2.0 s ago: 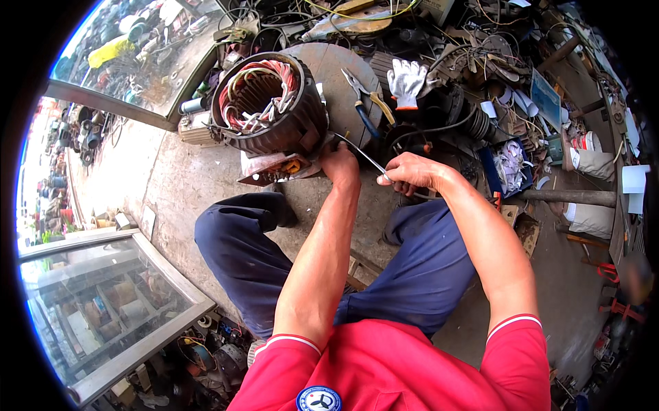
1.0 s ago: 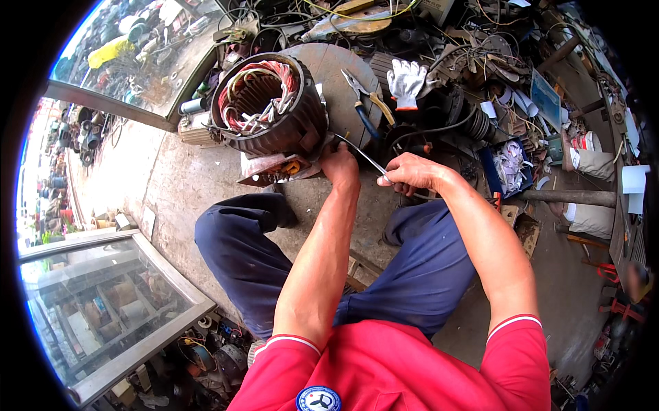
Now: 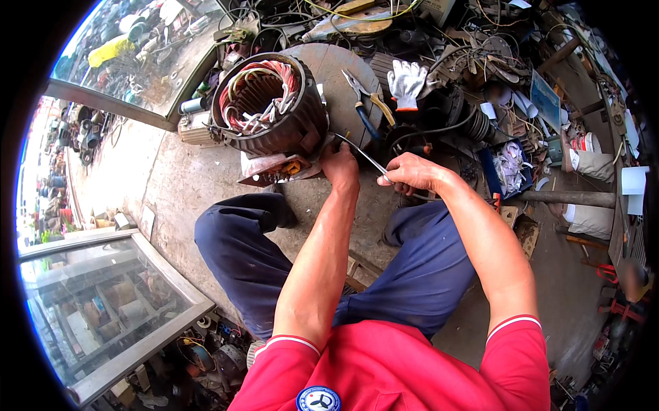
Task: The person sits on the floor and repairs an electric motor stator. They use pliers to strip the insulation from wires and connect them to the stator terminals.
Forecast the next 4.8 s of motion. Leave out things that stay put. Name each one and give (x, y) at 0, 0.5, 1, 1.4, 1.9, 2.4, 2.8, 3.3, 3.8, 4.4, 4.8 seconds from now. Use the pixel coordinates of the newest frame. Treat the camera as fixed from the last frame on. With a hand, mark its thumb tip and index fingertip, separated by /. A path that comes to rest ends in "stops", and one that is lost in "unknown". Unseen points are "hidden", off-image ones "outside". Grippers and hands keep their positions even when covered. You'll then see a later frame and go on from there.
metal scissors: (373, 161) (372, 162) (371, 162) (373, 162) (372, 162) (380, 157) (392, 133) (365, 95) (366, 101) (366, 101) hidden
left hand: (343, 142)/(344, 144) (345, 144)/(344, 141) (343, 142)/(342, 141) (344, 142)/(342, 143) (340, 139)/(339, 143) (341, 141)/(341, 144) (344, 149)/(340, 141) (355, 205)/(361, 200) (338, 192)/(346, 190) (357, 220)/(368, 213) (334, 203)/(336, 183)
right hand: (379, 182)/(388, 185) (379, 182)/(389, 185) (379, 182)/(389, 186) (380, 182)/(389, 185) (380, 181)/(389, 184) (384, 175)/(393, 180) (393, 156)/(404, 150) (388, 109)/(385, 107) (381, 135)/(380, 129) (349, 148)/(352, 146) (352, 140)/(360, 136)

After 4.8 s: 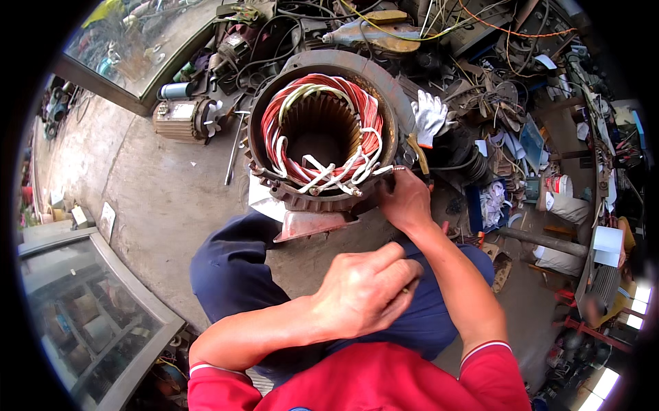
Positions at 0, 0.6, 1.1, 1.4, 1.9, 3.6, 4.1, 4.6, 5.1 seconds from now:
long yellow insulation sleeve: hidden hidden hidden (341, 256) (371, 257) hidden hidden hidden (323, 233)
short yellow sleeve piece: hidden (426, 175) (410, 189) (407, 204) (400, 204) (344, 208) (333, 206) (322, 203) (316, 198)
left hand: (406, 283)/(418, 268) (381, 244)/(391, 205) (391, 260)/(396, 232) (352, 227)/(347, 186) (363, 237)/(371, 181) (330, 220)/(346, 182) (329, 218)/(345, 180) (328, 212)/(341, 174) (328, 210)/(331, 175)
right hand: (383, 182)/(391, 179) (425, 179)/(426, 163) (414, 195)/(415, 185) (409, 207)/(413, 196) (410, 209)/(412, 199) (370, 210)/(372, 197) (356, 206)/(356, 195) (351, 201)/(354, 191) (424, 198)/(433, 189)

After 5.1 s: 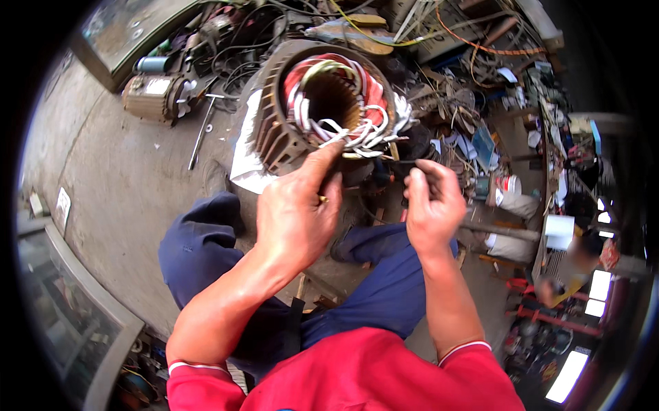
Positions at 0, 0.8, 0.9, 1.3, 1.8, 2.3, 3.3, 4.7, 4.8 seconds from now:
long yellow insulation sleeve: (322, 198) hidden hidden hidden hidden hidden hidden (334, 209) (333, 209)
left hand: (328, 176)/(335, 143) (321, 161)/(333, 144) (321, 160)/(331, 145) (354, 193)/(364, 159) (345, 195)/(367, 147) (345, 196)/(368, 149) (347, 194)/(368, 150) (342, 176)/(354, 143) (342, 174)/(353, 143)
right hand: (408, 171)/(416, 163) (347, 168)/(350, 168) (347, 167)/(350, 167) (382, 168)/(384, 164) (392, 172)/(398, 162) (393, 172)/(400, 163) (385, 170)/(393, 158) (370, 176)/(377, 159) (367, 171)/(374, 159)

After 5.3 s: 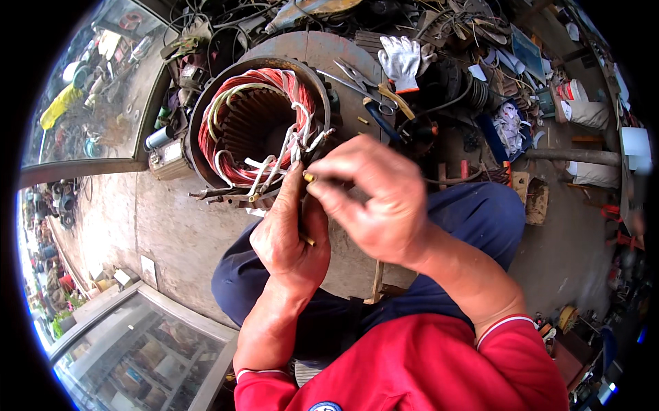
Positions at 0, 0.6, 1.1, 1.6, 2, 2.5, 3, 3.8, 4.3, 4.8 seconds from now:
long yellow insulation sleeve: (308, 240) (331, 244) (357, 233) (370, 217) (381, 204) hidden hidden (254, 176) stops
short yellow sleeve piece: (361, 136) (363, 134) (372, 137) (387, 141) (370, 124) (371, 116) (378, 100) (201, 181) (207, 176) hidden
left hand: (310, 194)/(292, 161) (329, 207)/(306, 159) (356, 209)/(322, 151) (367, 192)/(316, 134) (374, 181)/(327, 125) (378, 181)/(335, 124) (388, 208)/(363, 156) (244, 165)/(248, 145) (243, 166)/(246, 149) (242, 166)/(251, 151)
right hand: (327, 173)/(330, 159) (365, 140)/(368, 135) (375, 134)/(383, 133) (392, 142)/(391, 137) (381, 124)/(377, 111) (387, 115)/(383, 102) (395, 95)/(392, 81) (228, 149)/(223, 138) (233, 144)/(231, 140) (221, 164)/(220, 148)

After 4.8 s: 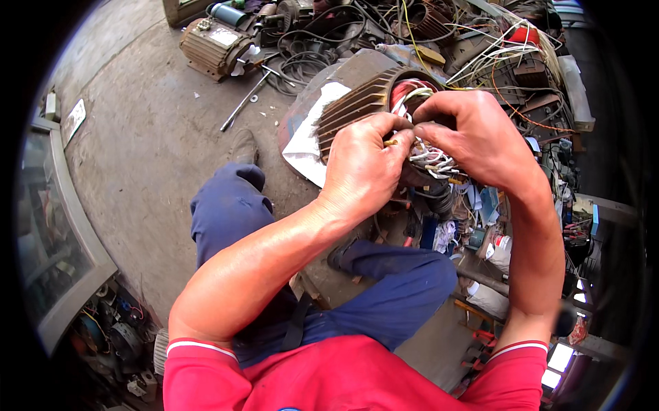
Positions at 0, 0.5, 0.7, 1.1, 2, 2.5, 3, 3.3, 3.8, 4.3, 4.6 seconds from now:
long yellow insulation sleeve: (390, 143) (383, 134) (382, 133) (380, 131) (413, 260) (399, 258) (416, 231) (426, 208) (426, 240) (407, 256) (409, 278)
short yellow sleeve piece: hidden hidden hidden hidden hidden (399, 165) (427, 160) (458, 180) (428, 169) (406, 163) (406, 163)
left hand: (409, 135)/(409, 131) (399, 128)/(398, 125) (402, 132)/(401, 129) (398, 132)/(400, 124) (410, 252)/(422, 241) (403, 264)/(403, 255) (408, 226)/(435, 195) (412, 209)/(429, 159) (424, 241)/(422, 234) (414, 236)/(419, 224) (411, 258)/(418, 250)
right hand: (426, 127)/(420, 115) (423, 119)/(420, 114) (422, 121)/(415, 113) (417, 124)/(422, 122) (457, 177)/(455, 172) (400, 173)/(403, 170) (418, 171)/(419, 169) (454, 185)/(455, 178) (404, 171)/(405, 166) (418, 264)/(420, 244) (408, 295)/(420, 286)

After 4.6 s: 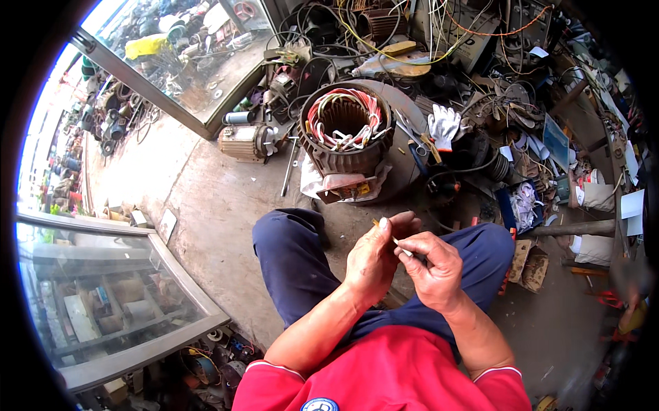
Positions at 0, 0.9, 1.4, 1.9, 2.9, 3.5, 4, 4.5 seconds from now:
long yellow insulation sleeve: (395, 240) (408, 251) (398, 249) (411, 256) (403, 256) stops
left hand: (382, 221)/(408, 215) (403, 252)/(407, 246) (384, 242)/(386, 238) (408, 264)/(406, 260) (401, 259)/(396, 259) (395, 260)/(392, 251) (385, 253)/(388, 247) (393, 260)/(391, 250)
right hand: (402, 257)/(402, 243) (410, 261)/(412, 254) (405, 259)/(410, 250) (414, 258)/(414, 250) (410, 262)/(408, 254) (402, 264)/(396, 254) (402, 260)/(405, 250) (404, 258)/(414, 253)

